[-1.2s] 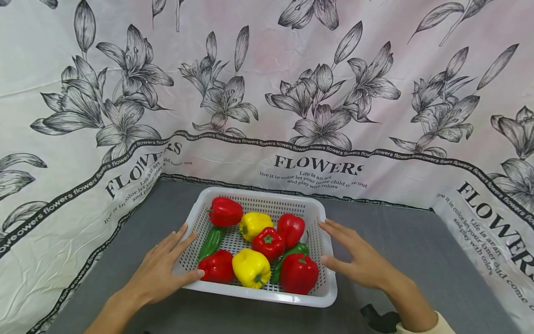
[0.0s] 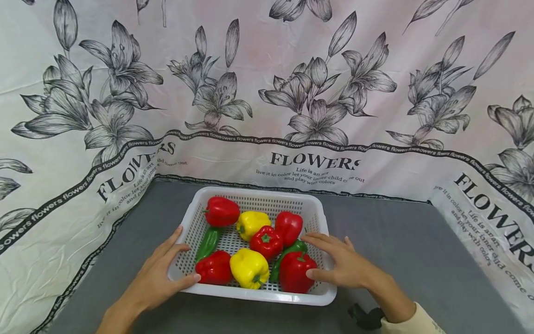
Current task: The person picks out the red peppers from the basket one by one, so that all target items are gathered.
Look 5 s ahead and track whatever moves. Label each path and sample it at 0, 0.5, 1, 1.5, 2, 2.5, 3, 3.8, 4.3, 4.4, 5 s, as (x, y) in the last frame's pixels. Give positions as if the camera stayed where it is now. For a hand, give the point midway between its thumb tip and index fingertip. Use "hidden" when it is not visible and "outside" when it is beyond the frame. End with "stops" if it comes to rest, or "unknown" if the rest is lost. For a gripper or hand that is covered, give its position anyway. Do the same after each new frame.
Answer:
red bell pepper: (297, 272) (297, 272) (297, 272) (298, 272) (300, 269) (302, 269) (305, 258) (320, 240) (324, 237) (327, 236) (337, 232)
right hand: (307, 253) (308, 262) (307, 266) (307, 266) (308, 266) (307, 258) (313, 245) (329, 224) (336, 222) (337, 219) (345, 217)

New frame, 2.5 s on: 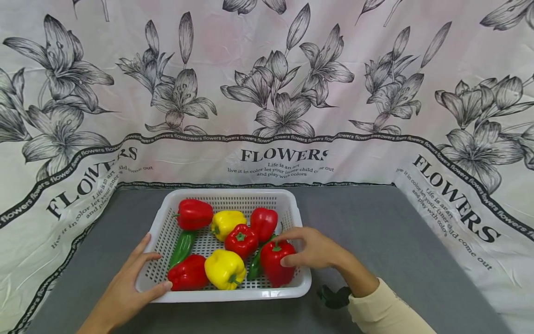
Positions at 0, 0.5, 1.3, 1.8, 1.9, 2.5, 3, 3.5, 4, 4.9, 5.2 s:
red bell pepper: (277, 263) (279, 251) (292, 233) (296, 229) (298, 228) (308, 223) (318, 214) (336, 203) (338, 204) (330, 207) (329, 207)
right hand: (281, 251) (286, 238) (300, 216) (306, 213) (307, 210) (314, 207) (326, 202) (344, 193) (346, 195) (338, 205) (338, 207)

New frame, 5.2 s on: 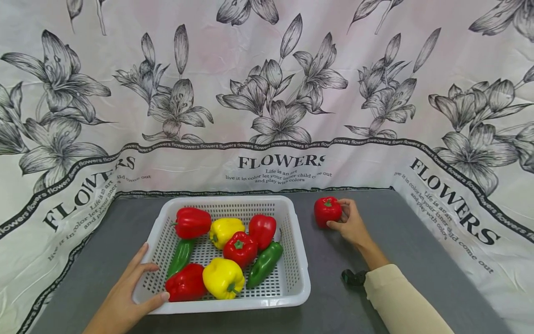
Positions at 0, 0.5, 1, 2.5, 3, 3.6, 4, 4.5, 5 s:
right hand: (337, 212) (336, 211) (336, 211) (350, 204) (351, 199) (342, 199) (325, 202) (308, 206) (289, 208)

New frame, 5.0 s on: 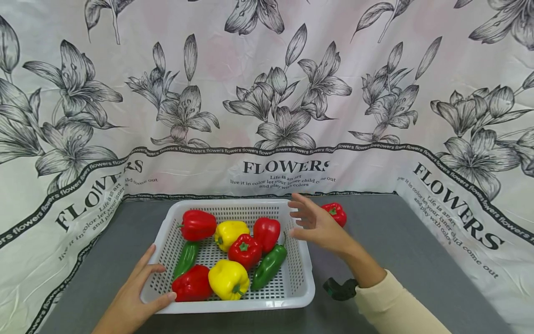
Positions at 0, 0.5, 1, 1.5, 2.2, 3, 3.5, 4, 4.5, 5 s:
red bell pepper: (245, 251) (245, 251) (245, 251) (245, 251) (245, 251) (250, 251) (251, 248) (250, 248) (253, 243) (257, 239)
right hand: (293, 210) (279, 220) (268, 225) (260, 233) (255, 244) (257, 246) (256, 241) (255, 236) (256, 235) (263, 230)

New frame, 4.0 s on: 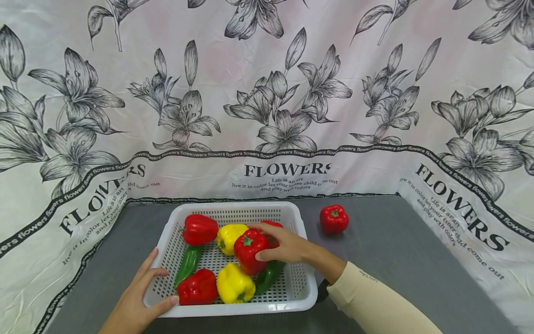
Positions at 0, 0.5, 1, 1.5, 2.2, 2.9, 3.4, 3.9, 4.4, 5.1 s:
red bell pepper: (252, 250) (254, 246) (259, 242) (270, 238) (292, 231) (319, 227) (339, 225) (353, 219) (363, 210) (372, 208)
right hand: (257, 239) (257, 237) (264, 233) (276, 228) (298, 222) (326, 219) (347, 217) (360, 212) (373, 204) (381, 202)

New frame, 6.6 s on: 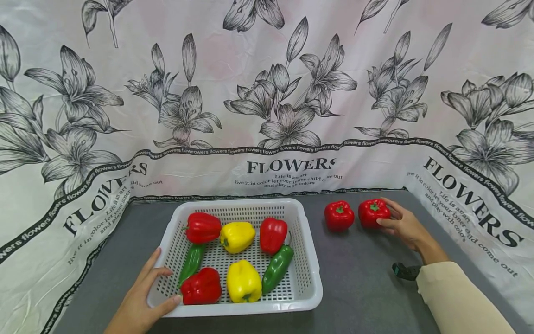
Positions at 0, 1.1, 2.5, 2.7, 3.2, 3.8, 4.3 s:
right hand: (381, 207) (387, 205) (393, 208) (385, 208) (362, 206) (330, 201) (303, 198)

